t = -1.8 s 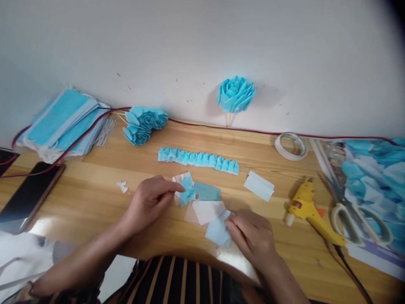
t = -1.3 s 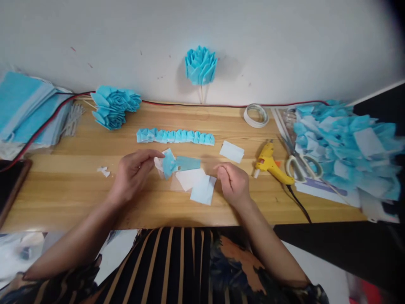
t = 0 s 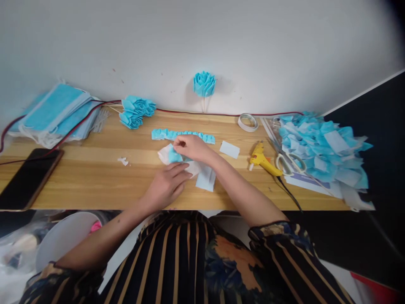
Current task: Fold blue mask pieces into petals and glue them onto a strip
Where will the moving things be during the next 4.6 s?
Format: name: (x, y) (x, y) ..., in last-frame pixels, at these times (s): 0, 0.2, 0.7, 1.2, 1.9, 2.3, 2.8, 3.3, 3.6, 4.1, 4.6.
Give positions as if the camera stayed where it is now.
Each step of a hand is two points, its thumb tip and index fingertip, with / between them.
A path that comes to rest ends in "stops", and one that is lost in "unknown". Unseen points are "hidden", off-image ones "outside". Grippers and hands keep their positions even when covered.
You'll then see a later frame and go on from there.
blue and white layered mask square: (170, 155) (173, 143) (196, 144) (209, 139) (206, 142) (205, 144) (206, 142) (206, 141) (206, 143) (201, 145) (203, 141)
left hand: (184, 180)/(193, 178) (187, 182)/(195, 178) (190, 148)/(187, 133) (206, 144)/(202, 146) (190, 132)/(201, 144) (203, 151)/(198, 154) (193, 137)/(191, 145) (198, 142)/(202, 143) (199, 145)/(198, 143) (194, 140)/(191, 142) (198, 142)/(190, 139)
right hand: (175, 147)/(175, 151) (182, 136)/(183, 139) (206, 135)/(208, 138) (217, 130)/(217, 132) (213, 133)/(213, 135) (211, 135)/(211, 136) (214, 134)/(213, 136) (215, 134)/(213, 135) (214, 135)/(212, 136) (209, 137)/(208, 139) (212, 135)/(211, 137)

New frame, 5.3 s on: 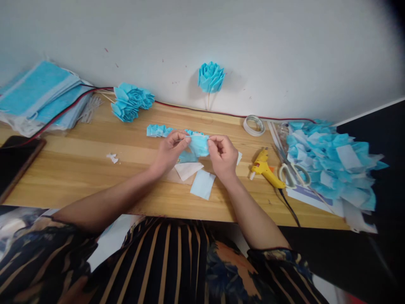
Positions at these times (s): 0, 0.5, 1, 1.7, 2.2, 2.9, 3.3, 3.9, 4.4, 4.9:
blue and white layered mask square: (199, 145) (202, 145) (194, 139) (197, 140) (210, 134) (202, 138) (200, 138) (202, 136) (199, 141) (189, 136)
left hand: (191, 139)/(186, 145) (202, 154)/(196, 129) (195, 146)/(189, 125) (195, 145)/(192, 125) (196, 144)/(195, 147) (196, 148)/(189, 153) (194, 147)/(186, 151) (193, 143)/(188, 148) (199, 145)/(199, 139) (191, 137)/(186, 142)
right hand: (209, 142)/(207, 142) (212, 139)/(210, 140) (202, 144)/(200, 131) (204, 142)/(201, 149) (214, 135)/(213, 147) (208, 140)/(207, 148) (207, 140)/(202, 144) (211, 138)/(205, 132) (204, 144)/(201, 131) (285, 148)/(281, 142)

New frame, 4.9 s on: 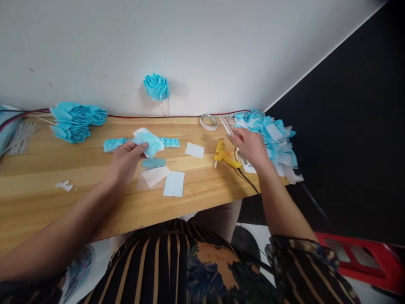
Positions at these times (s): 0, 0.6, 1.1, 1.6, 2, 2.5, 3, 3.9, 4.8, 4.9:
blue and white layered mask square: (148, 142) (148, 141) (150, 143) (152, 144) (152, 144) (154, 144) (155, 146) (148, 148) (149, 149) (149, 151)
white-handled scissors: (239, 148) (257, 148) (184, 185) (176, 181) (176, 181) (177, 181) (177, 179) (177, 185) stops
left hand: (150, 142)/(148, 148) (147, 140)/(147, 147) (152, 142)/(150, 148) (152, 144)/(153, 148) (152, 144)/(153, 147) (155, 146)/(155, 145) (158, 147)/(154, 151) (157, 147)/(160, 158) (163, 152)/(158, 160) (164, 154)/(159, 161)
right hand: (232, 135)/(229, 131) (250, 146)/(251, 137) (186, 185)/(174, 182) (175, 184)/(168, 180) (175, 184)/(170, 179) (175, 184)/(170, 178) (175, 185)/(171, 178) (171, 194)/(174, 184) (178, 198)/(177, 184) (179, 197)/(178, 184)

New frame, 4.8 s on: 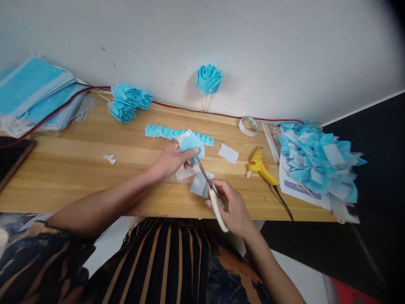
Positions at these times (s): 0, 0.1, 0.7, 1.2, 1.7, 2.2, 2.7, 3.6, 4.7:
blue and white layered mask square: (190, 144) (190, 146) (190, 142) (192, 146) (192, 139) (206, 135) (196, 142) (204, 139) (205, 139)
white-handled scissors: (211, 190) (210, 190) (287, 158) (280, 160) stops
left hand: (205, 151)/(195, 157) (205, 153)/(195, 158) (204, 147)/(193, 154) (204, 152)/(194, 156) (200, 142)/(190, 150) (190, 131)/(187, 141) (191, 137)/(187, 140) (192, 132)/(193, 137) (197, 148)/(193, 148)
right hand: (206, 200)/(206, 186) (206, 200)/(207, 186) (281, 162)/(289, 147) (245, 148)/(237, 143) (200, 137)/(200, 146) (213, 135)/(212, 148) (202, 142)/(203, 152) (211, 137)/(216, 151) (209, 137)/(212, 152)

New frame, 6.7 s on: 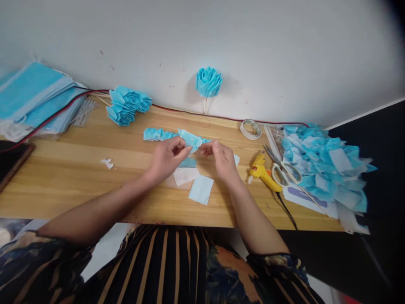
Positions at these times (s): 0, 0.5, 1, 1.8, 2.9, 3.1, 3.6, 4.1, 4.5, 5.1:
blue and white layered mask square: (190, 140) (192, 142) (195, 138) (198, 150) (197, 148) (198, 152) (200, 150) (195, 143) (199, 144) (200, 142)
left hand: (190, 147)/(180, 155) (193, 154)/(183, 161) (192, 152)/(183, 159) (198, 159)/(189, 165) (192, 149)/(188, 149) (196, 153)/(190, 153) (197, 147)/(191, 158) (195, 151)/(186, 156) (190, 145)/(184, 159) (193, 145)/(197, 143)
right hand: (214, 140)/(199, 149) (206, 144)/(203, 154) (212, 141)/(206, 150) (207, 142)/(197, 142) (213, 141)/(203, 143) (205, 146)/(203, 148) (207, 144)/(206, 147) (210, 142)/(200, 146) (209, 143)/(208, 147) (208, 143)/(206, 146)

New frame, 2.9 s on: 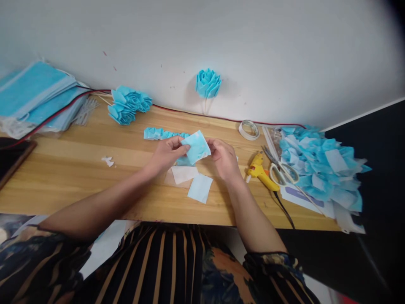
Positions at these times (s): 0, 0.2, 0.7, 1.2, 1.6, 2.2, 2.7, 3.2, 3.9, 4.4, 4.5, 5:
left hand: (192, 147)/(188, 148) (196, 151)/(190, 151) (196, 145)/(191, 157) (194, 150)/(186, 155) (190, 144)/(183, 158) (193, 143)/(197, 142) (192, 144)/(190, 136) (193, 146)/(190, 143) (192, 147)/(190, 134) (183, 128)/(201, 147) (184, 129)/(202, 151) (195, 148)/(190, 150)
right hand: (212, 140)/(202, 142) (204, 144)/(203, 147) (206, 143)/(205, 146) (210, 141)/(200, 145) (208, 142)/(207, 146) (207, 142)/(205, 145) (209, 142)/(207, 146) (209, 142)/(200, 146) (203, 154)/(197, 144) (203, 153)/(204, 152) (203, 151)/(203, 149) (207, 147)/(208, 126)

